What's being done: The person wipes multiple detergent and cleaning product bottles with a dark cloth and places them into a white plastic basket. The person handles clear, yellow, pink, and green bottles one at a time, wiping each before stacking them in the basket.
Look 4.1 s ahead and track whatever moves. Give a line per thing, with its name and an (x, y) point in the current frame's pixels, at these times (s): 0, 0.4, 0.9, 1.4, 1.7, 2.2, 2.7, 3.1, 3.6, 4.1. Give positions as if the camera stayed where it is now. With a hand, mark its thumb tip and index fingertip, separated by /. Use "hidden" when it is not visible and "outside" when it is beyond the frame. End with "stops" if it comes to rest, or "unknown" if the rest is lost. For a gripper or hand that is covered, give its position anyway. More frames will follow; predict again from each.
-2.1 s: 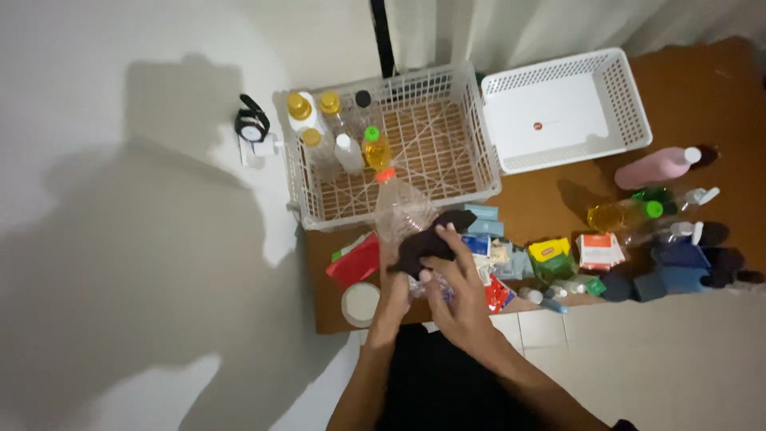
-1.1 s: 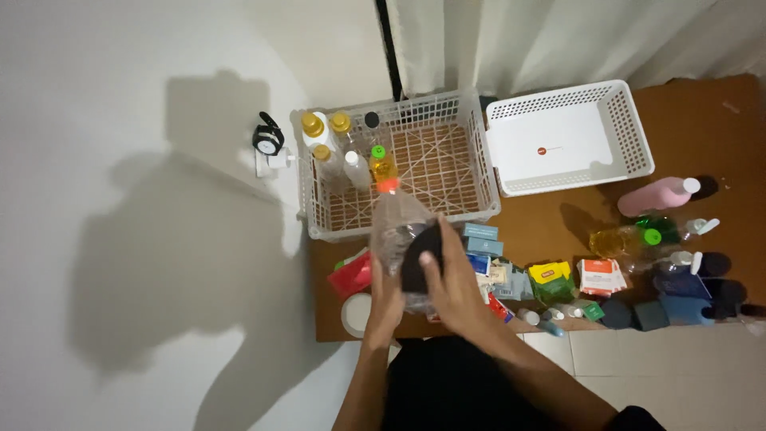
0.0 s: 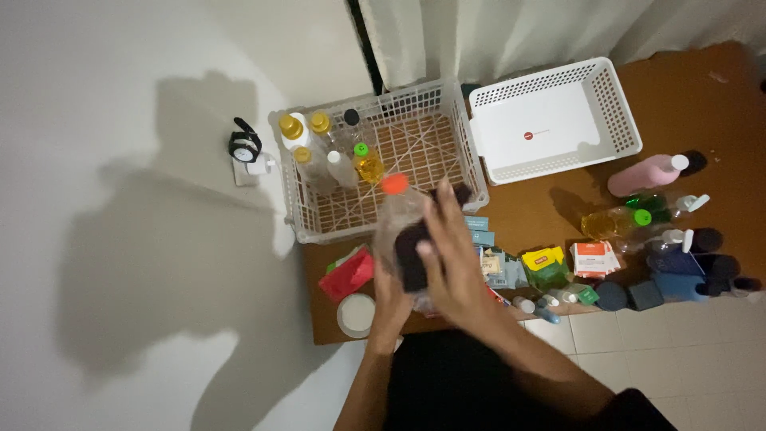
clear bottle with orange cap: (405, 237) (420, 268) (431, 276) (426, 261) (396, 238) (401, 243) (365, 241) (407, 251) (407, 258) (420, 282)
dark cloth: (416, 251) (434, 226) (446, 227) (450, 222) (406, 263) (416, 242) (442, 272) (429, 241) (422, 262) (424, 242)
left hand: (415, 257)/(394, 225) (443, 296)/(417, 243) (436, 303)/(412, 249) (438, 294)/(411, 235) (394, 259)/(399, 234) (398, 262)/(393, 267) (390, 250)/(333, 231) (400, 271)/(396, 226) (395, 269)/(385, 225) (398, 279)/(409, 229)
right hand: (422, 243)/(424, 200) (432, 214)/(411, 207) (439, 213)/(423, 218) (459, 198)/(435, 196) (423, 244)/(427, 206) (430, 224)/(421, 226) (455, 258)/(427, 259) (420, 221)/(428, 185) (412, 232)/(438, 179) (421, 211)/(407, 221)

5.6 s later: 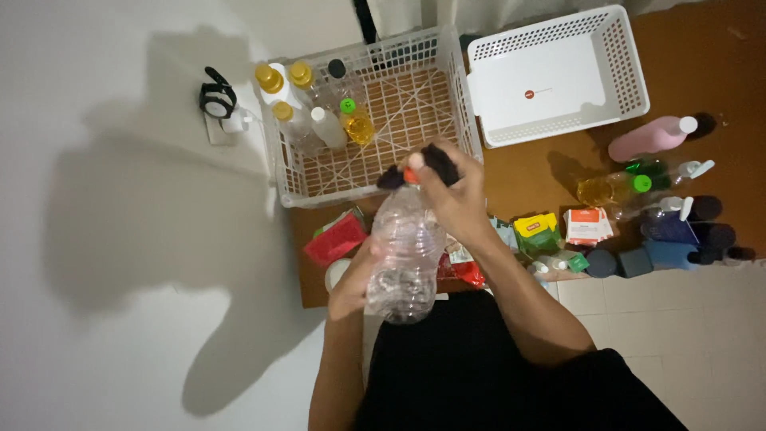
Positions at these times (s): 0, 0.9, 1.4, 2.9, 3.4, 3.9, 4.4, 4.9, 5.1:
clear bottle with orange cap: (406, 245) (363, 230) (368, 233) (388, 81) (390, 89) stops
dark cloth: (431, 168) (406, 232) (422, 241) (420, 249) stops
yellow bottle with green cap: (610, 188) (610, 188) (610, 188) (610, 188) (610, 188) (610, 188) (632, 192) (578, 197) (498, 219)
left hand: (394, 247)/(422, 231) (378, 245)/(338, 219) (393, 256)/(346, 217) (417, 118)/(382, 97) (415, 142)/(382, 120) (487, 203)/(485, 192) (586, 222)/(584, 210) (578, 232)/(558, 174) (511, 234)/(490, 197)
right hand: (407, 172)/(411, 172) (394, 271)/(399, 235) (415, 250)/(426, 222) (379, 102)/(397, 81) (386, 122)/(413, 82) (545, 195)/(554, 183) (641, 192)/(658, 177) (609, 202)/(610, 174) (523, 219)/(524, 184)

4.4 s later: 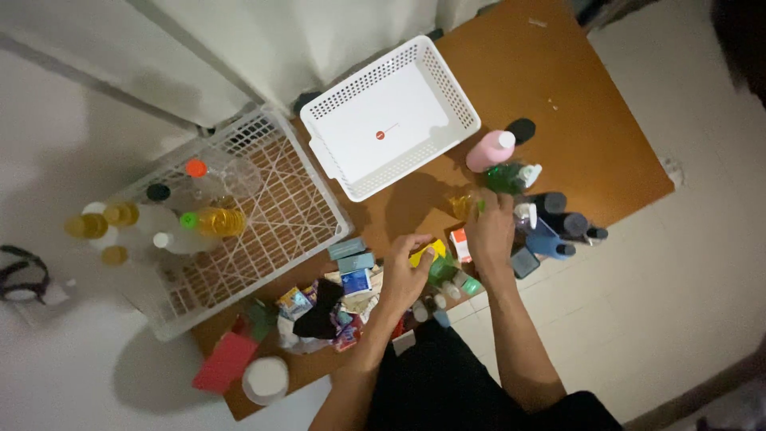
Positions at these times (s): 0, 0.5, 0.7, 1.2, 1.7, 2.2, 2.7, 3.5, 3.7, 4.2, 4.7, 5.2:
dark cloth: (320, 310) (320, 310) (320, 310) (316, 303) (284, 298) (232, 339) (250, 281) (282, 320) (275, 331) (261, 283) (259, 274) (277, 338)
yellow bottle with green cap: (469, 205) (396, 244) (328, 291) (240, 348) (244, 341) (255, 311) (277, 336) (217, 336) (229, 330) (290, 330) (292, 336) (198, 335)
left hand: (432, 251)/(428, 238) (412, 274)/(371, 228) (352, 296)/(318, 270) (249, 350)/(230, 334) (231, 341)/(223, 316) (235, 333)/(259, 298) (241, 342)/(258, 300) (193, 366)/(171, 339) (183, 357)/(187, 321) (252, 326)/(264, 289) (247, 328)/(299, 311) (154, 373)/(173, 326)
right hand: (474, 204)/(483, 186) (410, 250)/(400, 225) (326, 301)/(316, 267) (313, 326)/(310, 306) (289, 318)/(291, 310) (229, 361)/(231, 325) (248, 292)/(244, 283) (272, 328)/(270, 310) (275, 343)/(273, 309) (237, 295)/(235, 263) (242, 275)/(246, 255) (265, 342)/(257, 328)

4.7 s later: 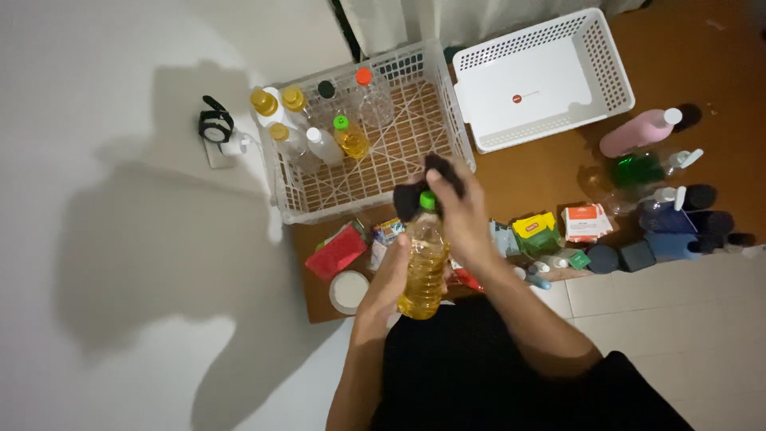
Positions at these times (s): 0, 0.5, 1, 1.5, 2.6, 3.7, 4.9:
dark cloth: (431, 186) (411, 257) (416, 202) (406, 246) (419, 249) stops
yellow bottle with green cap: (425, 260) (347, 230) (406, 254) (368, 226) (356, 241) (389, 134) (391, 128)
left hand: (400, 234)/(440, 238) (327, 242)/(331, 214) (381, 229)/(415, 228) (342, 226)/(371, 207) (367, 244)/(347, 222) (404, 142)/(375, 131) (489, 199)/(490, 188)
right hand: (430, 175)/(425, 165) (406, 255)/(395, 243) (405, 203)/(417, 165) (399, 266)/(398, 230) (411, 257)/(414, 226) (380, 143)/(400, 124) (536, 186)/(547, 172)

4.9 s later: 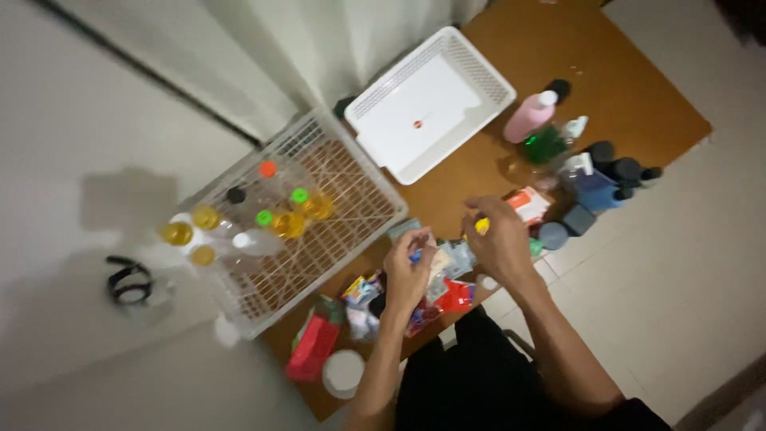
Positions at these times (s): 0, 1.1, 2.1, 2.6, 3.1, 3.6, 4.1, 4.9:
dark cloth: (379, 302) (379, 302) (396, 303) (395, 285) (371, 286) (383, 254) (384, 262) (403, 304)
pink bottle with white cap: (529, 117) (534, 113) (340, 337) (335, 361) (365, 333) (407, 329) (390, 323) (324, 329)
left hand: (431, 243)/(428, 231) (521, 156)/(511, 146) (367, 332)/(332, 320) (346, 350)/(325, 338) (363, 338)/(357, 302) (398, 324)/(391, 291) (383, 321)/(372, 286) (341, 328)/(297, 331)
right hand: (465, 219)/(469, 202) (539, 117)/(538, 102) (393, 304)/(388, 279) (399, 305)/(393, 298) (383, 324)/(368, 295) (391, 273)/(376, 265) (397, 290)/(385, 260) (401, 320)/(391, 305)

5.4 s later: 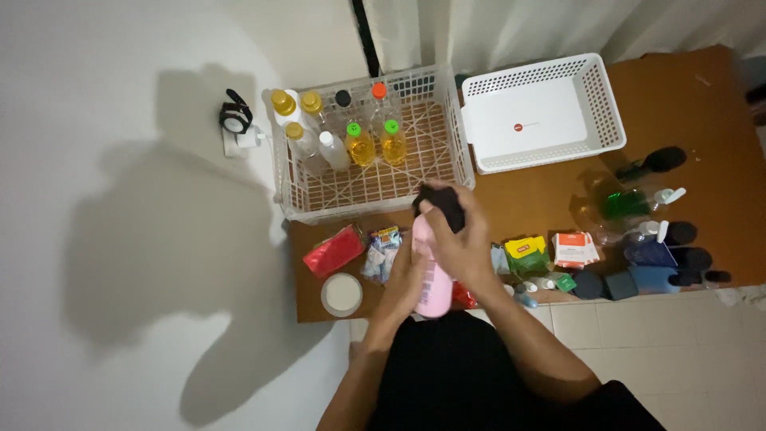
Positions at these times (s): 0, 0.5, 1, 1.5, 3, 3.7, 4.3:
dark cloth: (439, 205) (427, 213) (395, 241) (415, 245) (409, 214) (414, 255) hidden
pink bottle with white cap: (432, 263) (412, 251) (373, 217) (377, 239) (399, 275) (351, 249) (403, 191)
left hand: (423, 246)/(417, 225) (401, 242)/(408, 224) (366, 227)/(375, 213) (368, 233)/(367, 220) (391, 252)/(396, 247) (343, 235)/(339, 227) (428, 199)/(393, 180)
right hand: (422, 212)/(422, 195) (424, 219)/(424, 189) (397, 257)/(407, 216) (416, 258)/(421, 227) (395, 209)/(395, 201) (409, 270)/(410, 251) (412, 222)/(423, 185)

